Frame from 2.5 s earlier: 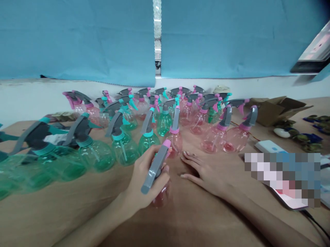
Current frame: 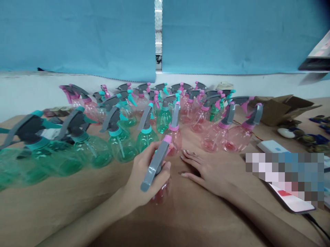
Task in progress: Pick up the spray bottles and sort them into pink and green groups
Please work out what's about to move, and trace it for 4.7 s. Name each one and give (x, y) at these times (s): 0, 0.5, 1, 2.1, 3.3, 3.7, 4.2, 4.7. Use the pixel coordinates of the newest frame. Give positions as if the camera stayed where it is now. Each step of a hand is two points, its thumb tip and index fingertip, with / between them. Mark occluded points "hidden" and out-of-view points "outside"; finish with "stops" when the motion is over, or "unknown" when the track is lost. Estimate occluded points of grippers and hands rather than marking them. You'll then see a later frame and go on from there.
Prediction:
pink spray bottle with grey trigger head: (159, 179) (159, 179) (159, 182) (156, 184) stops
left hand: (168, 164)/(170, 152) (169, 165)/(170, 153) (168, 167)/(169, 159) (164, 163)/(167, 155) (165, 163)/(166, 159) (163, 166)/(164, 164) (164, 166)/(162, 165) (162, 168)/(160, 170)

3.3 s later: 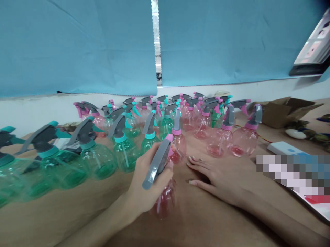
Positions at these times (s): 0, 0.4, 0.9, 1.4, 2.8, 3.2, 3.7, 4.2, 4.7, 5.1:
left hand: (170, 163)/(171, 159) (168, 166)/(169, 163) (169, 166)/(167, 165) (168, 168)/(165, 170) (169, 161)/(170, 158) (167, 163)/(168, 160) (167, 161)/(166, 163) (168, 162)/(166, 164) (168, 162)/(169, 161) (170, 161)/(172, 153)

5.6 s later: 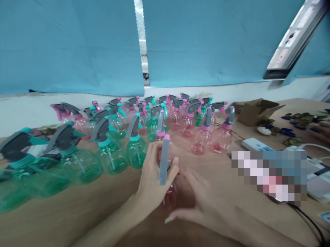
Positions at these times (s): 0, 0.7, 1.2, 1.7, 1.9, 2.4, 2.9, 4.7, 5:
pink spray bottle with grey trigger head: (167, 180) (190, 144) (182, 138) stops
pink spray bottle with grey trigger head: (203, 135) (203, 135) (203, 135) (203, 135) (203, 135) (203, 135) (208, 144) hidden (138, 191)
left hand: (175, 159)/(171, 151) (173, 183)/(174, 171) (170, 176)/(171, 173) (174, 169)/(175, 165) (183, 166)/(183, 162) (199, 170)/(200, 166) (201, 161)/(199, 158) unknown
right hand: (170, 222)/(168, 172) (188, 152)/(194, 141) (183, 144)/(188, 135) (191, 145)/(193, 133) (210, 142)/(210, 136) (199, 135)/(208, 125) (205, 148)/(211, 139) (165, 212)/(160, 185) (167, 214)/(161, 184)

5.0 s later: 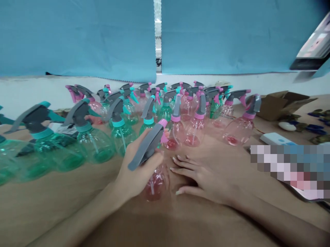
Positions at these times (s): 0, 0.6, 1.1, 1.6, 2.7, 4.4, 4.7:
pink spray bottle with grey trigger head: (153, 169) (152, 170) (154, 169) (161, 165) (165, 162) hidden (168, 156)
left hand: (159, 151)/(159, 149) (158, 151)/(159, 148) (161, 150)/(159, 148) (166, 148)/(168, 144) (166, 148)/(164, 149) unknown
right hand: (179, 196)/(171, 168) (179, 198)/(171, 168) (179, 196)/(171, 168) (181, 198)/(172, 167) (183, 199)/(172, 167) (183, 184)/(178, 160) (184, 182)/(179, 160)

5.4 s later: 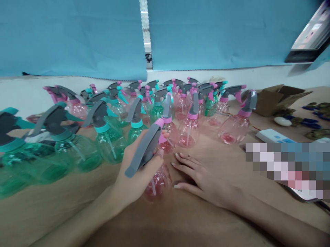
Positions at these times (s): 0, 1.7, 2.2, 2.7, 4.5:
left hand: (159, 152)/(160, 150) (159, 156)/(163, 141) (158, 157)/(160, 146) (160, 154)/(161, 144) (160, 158)/(163, 144)

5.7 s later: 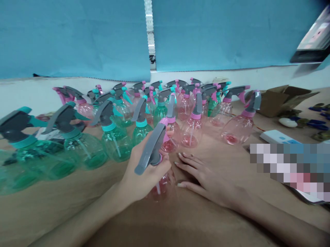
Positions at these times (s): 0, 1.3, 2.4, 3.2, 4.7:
pink spray bottle with grey trigger head: (159, 169) (160, 173) (236, 157) (221, 121) (220, 119)
pink spray bottle with grey trigger head: (243, 122) (243, 122) (243, 122) (243, 122) (266, 121)
left hand: (165, 156)/(167, 147) (166, 158)/(168, 141) (252, 155)/(230, 117) (200, 162)/(207, 153) (222, 164)/(223, 159)
right hand: (181, 186)/(176, 163) (181, 187)/(175, 162) (227, 171)/(224, 147) (217, 127)/(222, 114) (251, 128)/(260, 112)

